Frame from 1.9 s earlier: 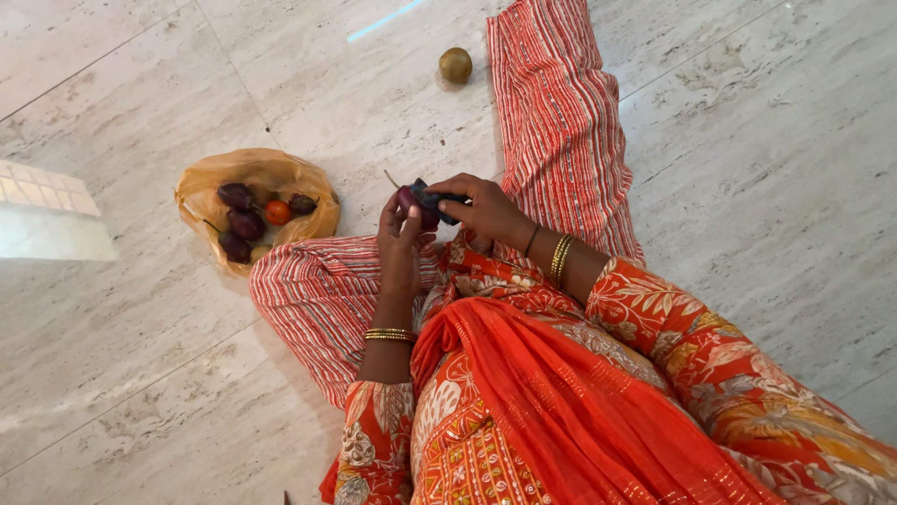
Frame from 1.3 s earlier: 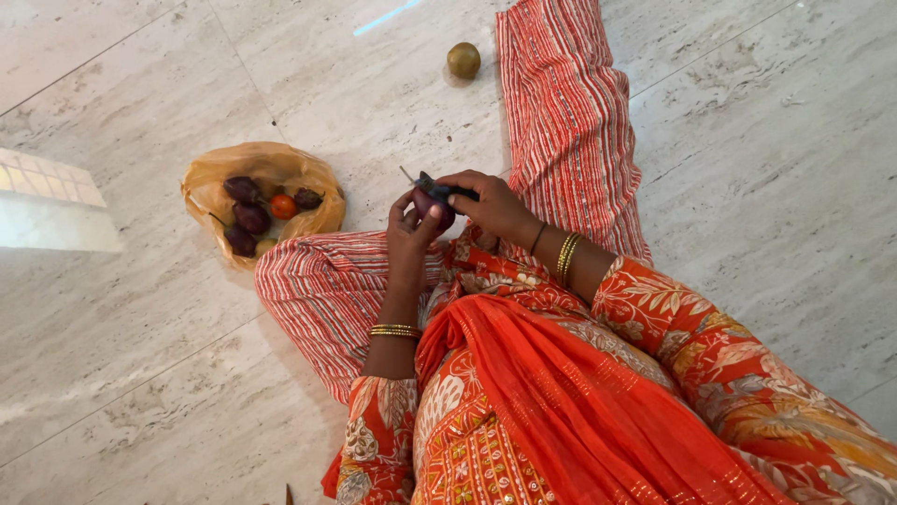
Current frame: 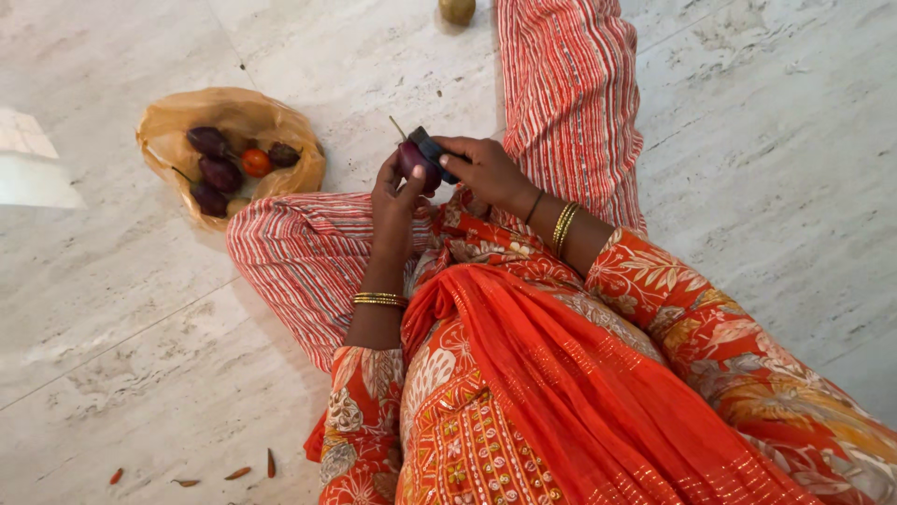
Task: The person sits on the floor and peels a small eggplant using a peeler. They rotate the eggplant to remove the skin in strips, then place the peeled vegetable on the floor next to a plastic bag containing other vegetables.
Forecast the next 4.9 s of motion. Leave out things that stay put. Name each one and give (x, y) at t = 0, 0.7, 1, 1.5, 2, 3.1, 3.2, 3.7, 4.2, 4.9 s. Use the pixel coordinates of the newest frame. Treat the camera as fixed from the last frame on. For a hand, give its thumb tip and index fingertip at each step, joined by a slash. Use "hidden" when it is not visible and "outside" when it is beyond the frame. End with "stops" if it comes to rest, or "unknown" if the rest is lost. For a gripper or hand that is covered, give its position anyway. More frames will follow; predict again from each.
small purple eggplant: (416, 164) (410, 163) (404, 164) (397, 158) (411, 160) (426, 170) (434, 176) (416, 163) stops
left hand: (417, 168)/(407, 149) (410, 165)/(395, 147) (409, 165)/(398, 149) (402, 161)/(395, 145) (415, 167)/(405, 147) (425, 172)/(417, 158) (434, 176)/(423, 160) (424, 166)/(415, 148) (412, 160)/(413, 150) (421, 170)/(412, 156)

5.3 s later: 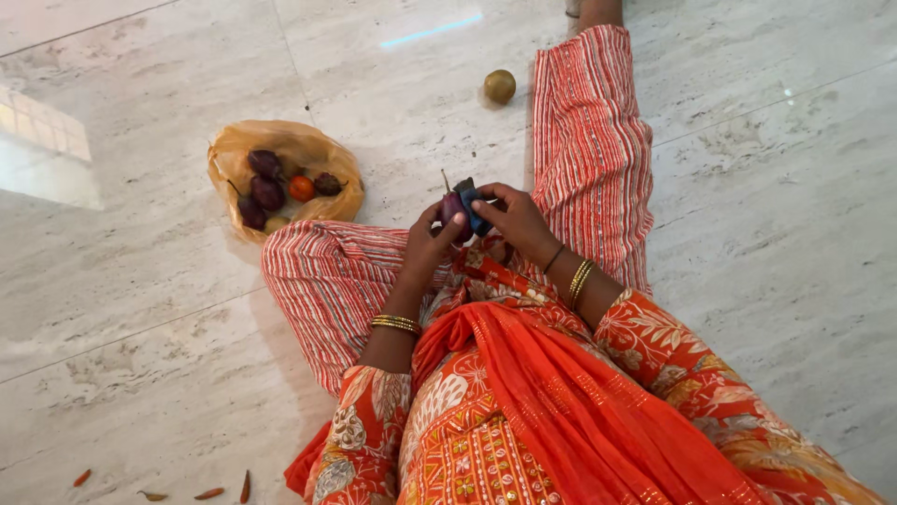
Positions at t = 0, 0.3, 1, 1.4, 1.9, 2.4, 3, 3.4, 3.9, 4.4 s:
small purple eggplant: (453, 215) (445, 211) (437, 212) (458, 222) (455, 213) (433, 206) (436, 206) (459, 215) (440, 207) (440, 206)
blue and dark green peeler: (474, 205) (468, 211) (461, 216) (472, 206) (476, 210) (457, 225) (464, 215) (477, 204) (467, 218) (463, 201)
left hand: (459, 216)/(451, 202) (447, 212)/(435, 193) (446, 213)/(436, 199) (463, 218)/(459, 202) (451, 213)/(447, 200) (433, 202)/(437, 193) (447, 208)/(440, 200) (465, 224)/(456, 204) (448, 210)/(435, 192) (447, 210)/(439, 196)
right hand: (476, 207)/(473, 197) (470, 215)/(468, 203) (468, 220)/(466, 204) (475, 210)/(472, 196) (475, 211)/(472, 199) (465, 228)/(460, 215) (470, 217)/(468, 203) (480, 208)/(476, 195) (472, 218)/(468, 203) (466, 219)/(464, 194)

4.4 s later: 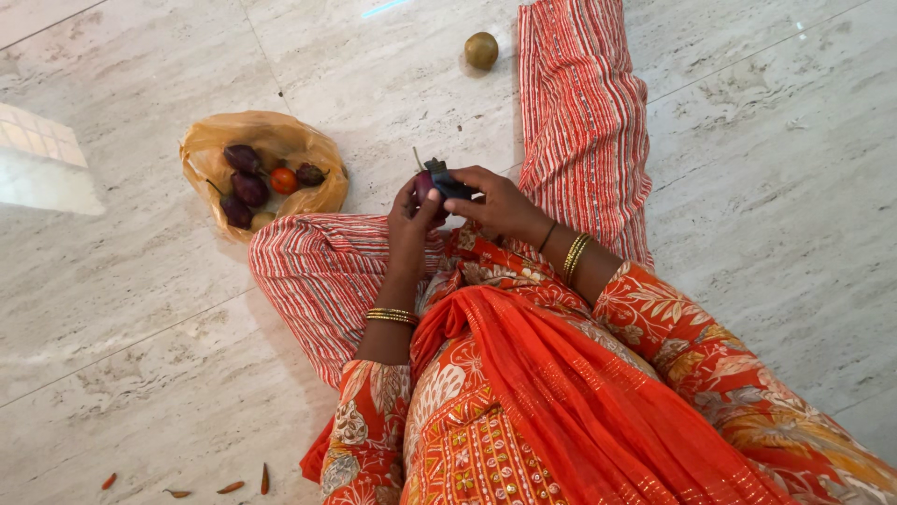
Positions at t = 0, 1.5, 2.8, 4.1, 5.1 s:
small purple eggplant: (426, 189) (420, 190) (443, 192) (436, 191) (453, 201)
blue and dark green peeler: (448, 182) (450, 194) (456, 175) (455, 188) (469, 181)
left hand: (433, 194)/(424, 178) (419, 186)/(410, 175) (438, 196)/(430, 172) (440, 195)/(432, 180) (456, 209)/(444, 179)
right hand: (453, 201)/(449, 175) (460, 204)/(450, 185) (464, 183)/(455, 167) (462, 188)/(456, 176) (470, 185)/(463, 171)

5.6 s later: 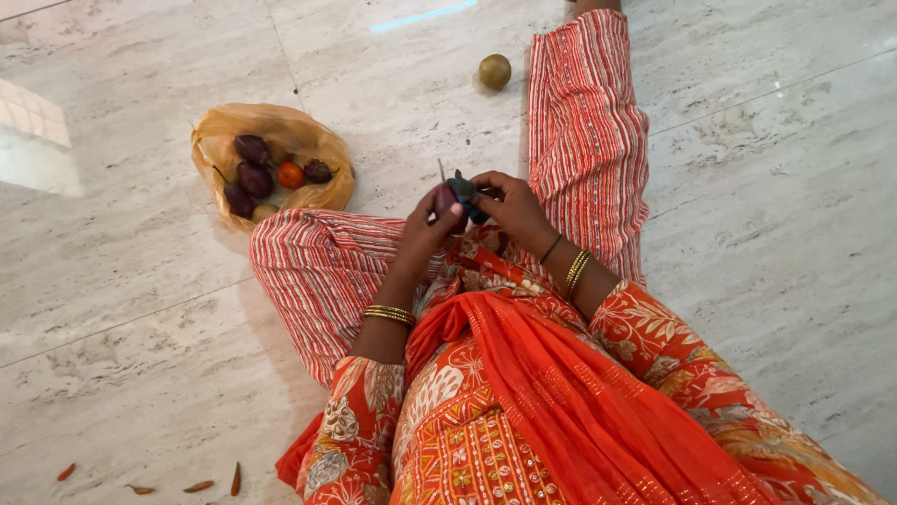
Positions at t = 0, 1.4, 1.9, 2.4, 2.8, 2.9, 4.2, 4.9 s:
small purple eggplant: (448, 206) (454, 206) (445, 209) (427, 197) (443, 210) (434, 202) (454, 212) (455, 211)
left hand: (456, 208)/(445, 190) (454, 204)/(449, 186) (451, 205)/(444, 198) (437, 194)/(437, 187) (438, 196)/(438, 190) (432, 193)/(431, 187) (456, 211)/(451, 196) (461, 218)/(449, 193)

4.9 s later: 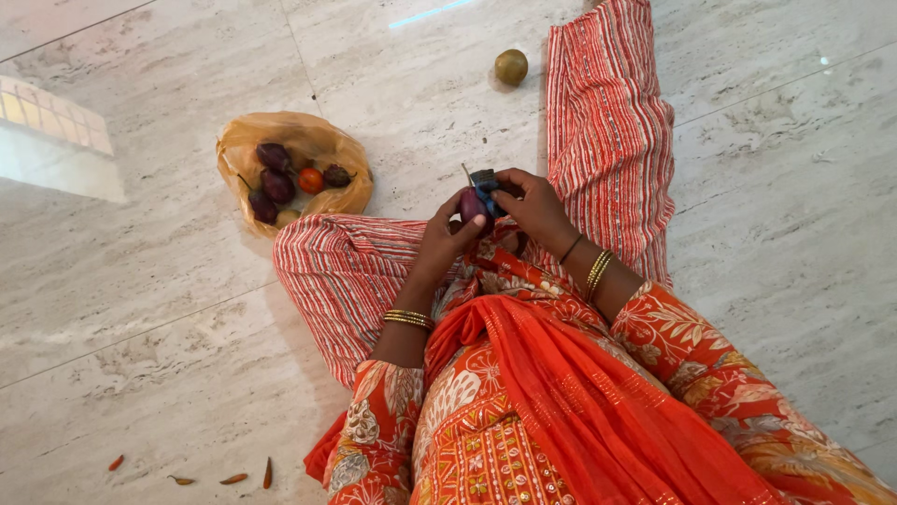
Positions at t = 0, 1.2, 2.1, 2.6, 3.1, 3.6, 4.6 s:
small purple eggplant: (475, 210) (454, 205) (477, 217) (427, 179) (441, 168) (464, 42) (452, 85)
blue and dark green peeler: (489, 191) (479, 206) (487, 196) (476, 192) (466, 155) (485, 42) (476, 72)
small purple eggplant: (273, 157) (273, 157) (273, 157) (273, 157) (259, 135) (247, 114) (264, 138)
left hand: (480, 217)/(468, 192) (464, 206)/(451, 192) (481, 220)/(469, 196) (427, 179)/(414, 160) (451, 184)/(435, 155) (261, 104)/(252, 106) (257, 132)/(246, 141)
right hand: (494, 198)/(491, 182) (485, 210)/(481, 195) (495, 202)/(490, 188) (481, 197)/(476, 187) (445, 182)/(455, 154) (456, 50)/(477, 39) (469, 81)/(482, 65)

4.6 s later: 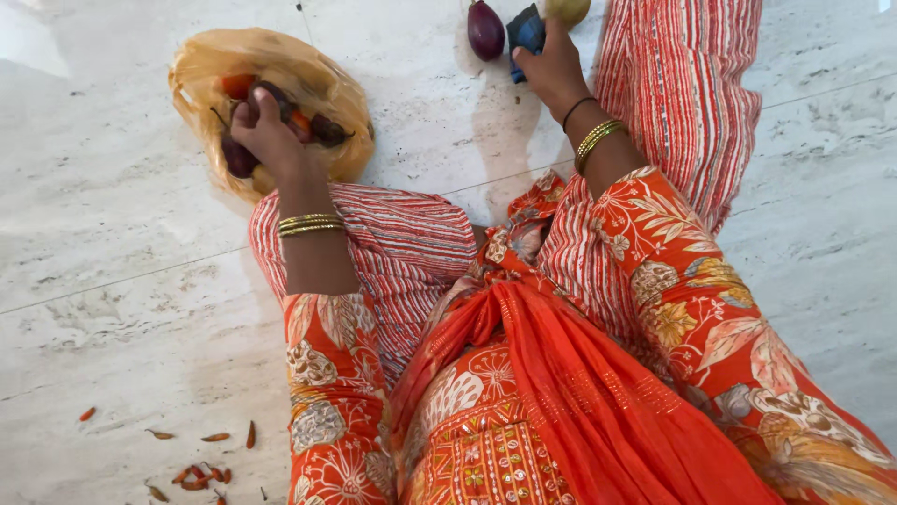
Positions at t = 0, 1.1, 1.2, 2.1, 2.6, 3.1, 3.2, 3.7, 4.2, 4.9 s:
blue and dark green peeler: (524, 39) (497, 215) (500, 216) (497, 204) (503, 209) (485, 201) (479, 203) (502, 196) (495, 198) (481, 192)
small purple eggplant: (266, 98) (479, 215) (481, 213) (475, 211) (473, 212) (467, 202) (459, 196) (495, 211) (479, 204) (472, 200)
left hand: (259, 89)/(247, 96) (485, 210)/(487, 184) (484, 208)/(484, 182) (485, 209)/(482, 184) (477, 204)/(476, 175) (470, 204)/(461, 182) (458, 195)/(452, 176) (488, 218)/(482, 184) (484, 209)/(472, 175) (476, 209)/(466, 178)
right hand: (514, 49)/(533, 30) (493, 244)/(502, 189) (488, 251)/(497, 196) (505, 221)/(500, 184) (510, 216)/(501, 188) (497, 209)/(486, 183) (490, 216)/(478, 186) (506, 195)/(492, 175) (503, 200)/(493, 178) (497, 200)/(484, 177)

